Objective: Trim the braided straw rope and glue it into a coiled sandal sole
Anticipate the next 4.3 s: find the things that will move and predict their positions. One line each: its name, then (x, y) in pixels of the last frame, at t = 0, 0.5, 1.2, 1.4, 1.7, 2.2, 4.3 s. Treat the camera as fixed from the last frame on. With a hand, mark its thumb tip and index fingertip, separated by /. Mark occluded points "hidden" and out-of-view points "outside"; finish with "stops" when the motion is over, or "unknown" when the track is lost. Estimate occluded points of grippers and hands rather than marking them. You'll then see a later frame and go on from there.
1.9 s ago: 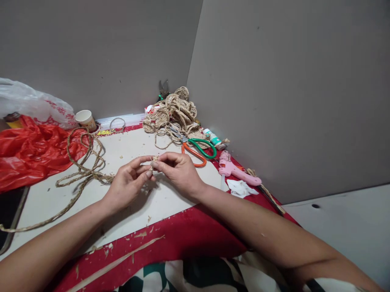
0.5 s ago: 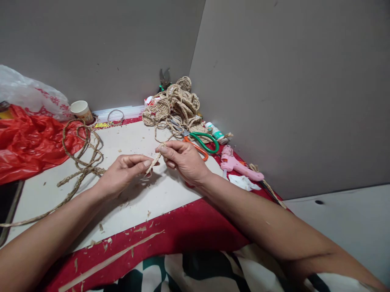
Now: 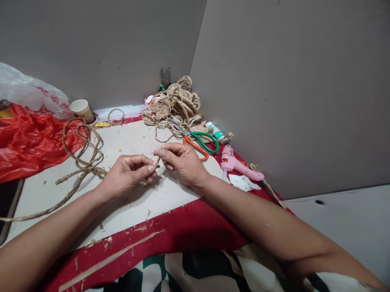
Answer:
pink hot glue gun: (235, 165) (235, 165) (235, 165) (233, 162) (231, 158) (274, 140) hidden
left hand: (159, 168)/(158, 170) (157, 165)/(154, 168) (156, 162)/(155, 166) (153, 158)/(151, 164) (157, 163)/(153, 162) (157, 165)/(154, 163) (163, 168)/(158, 167)
right hand: (157, 151)/(159, 160) (152, 157)/(154, 161) (157, 153)/(154, 153) (204, 151)/(199, 146) (240, 166)/(238, 167) (264, 152)/(263, 139) unknown

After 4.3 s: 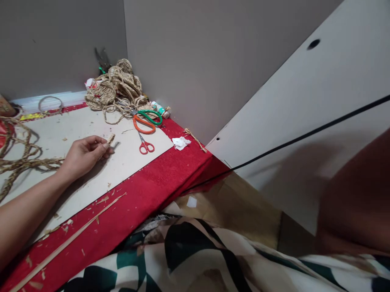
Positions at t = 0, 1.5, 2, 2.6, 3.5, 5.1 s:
length of braided straw rope: (23, 164) (23, 153) (31, 151) (29, 147) (36, 146) (38, 145)
left hand: (113, 144)/(110, 146) (96, 135)/(98, 134) (100, 137)/(102, 134) (103, 138)/(102, 139) (103, 139)/(106, 137) (101, 141)/(105, 136)

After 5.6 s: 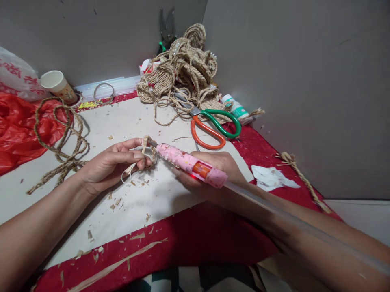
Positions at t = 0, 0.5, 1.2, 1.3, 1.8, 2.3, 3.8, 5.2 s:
length of braided straw rope: (72, 162) (69, 162) (48, 172) (48, 174) (57, 170) (60, 170) (58, 171) (64, 167)
left hand: (146, 156)/(151, 149) (142, 154)/(148, 144) (141, 168)/(149, 152) (144, 171)/(151, 155) (152, 169)/(145, 166) (153, 172)/(144, 171) (152, 171)/(147, 171) (185, 244)/(193, 171)

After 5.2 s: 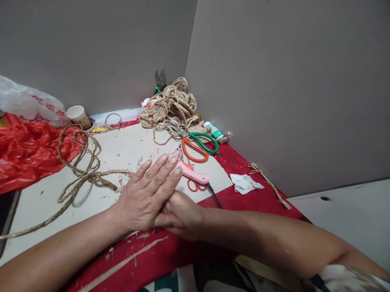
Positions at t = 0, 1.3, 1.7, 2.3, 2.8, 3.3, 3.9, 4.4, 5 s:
left hand: (182, 224)/(183, 169) (189, 230)/(174, 163) (134, 171)/(129, 137) (149, 172)/(150, 170) (144, 176)/(149, 174) (128, 153)/(129, 162) (167, 184)/(169, 172) (163, 181)/(168, 180) (159, 182)/(164, 178)

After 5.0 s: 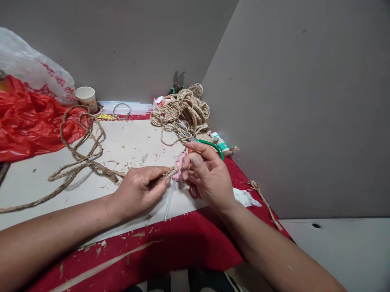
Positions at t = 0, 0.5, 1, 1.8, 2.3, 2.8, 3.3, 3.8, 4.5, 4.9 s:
length of braided straw rope: (87, 162) (87, 163) (87, 163) (88, 162) (85, 162) (86, 162) (89, 164) (88, 164) (86, 168) (87, 171)
left hand: (167, 181)/(173, 178) (174, 195)/(184, 192) (177, 200)/(183, 200) (175, 193)/(181, 193) (168, 179)/(173, 175) (166, 182)/(171, 167) (164, 173)/(168, 172) (172, 178)/(176, 177) (166, 185)/(181, 183) (168, 196)/(171, 185)
right hand: (193, 158)/(185, 151) (176, 207)/(189, 192) (172, 207)/(189, 200) (180, 213)/(189, 195) (180, 182)/(179, 176) (170, 175)/(168, 175) (191, 157)/(188, 159) (184, 163)/(183, 168) (196, 163)/(188, 171) (206, 165)/(193, 171)

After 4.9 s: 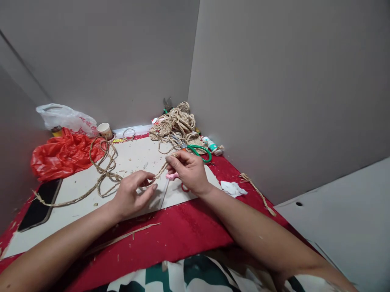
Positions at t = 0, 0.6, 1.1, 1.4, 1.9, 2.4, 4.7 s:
pink hot glue gun: (172, 174) (172, 174) (172, 174) (172, 174) (172, 174) hidden (187, 166)
left hand: (153, 184)/(156, 177) (158, 174)/(155, 173) (141, 165)/(138, 165) (144, 170)/(142, 169) (139, 168)/(141, 165) (155, 189)/(153, 191) (149, 173)/(152, 166)
right hand: (165, 158)/(167, 165) (163, 170)/(161, 160) (179, 172)/(187, 177) (170, 167)/(179, 177) (157, 180)/(161, 183) (152, 190)/(156, 169) (169, 177)/(170, 179)

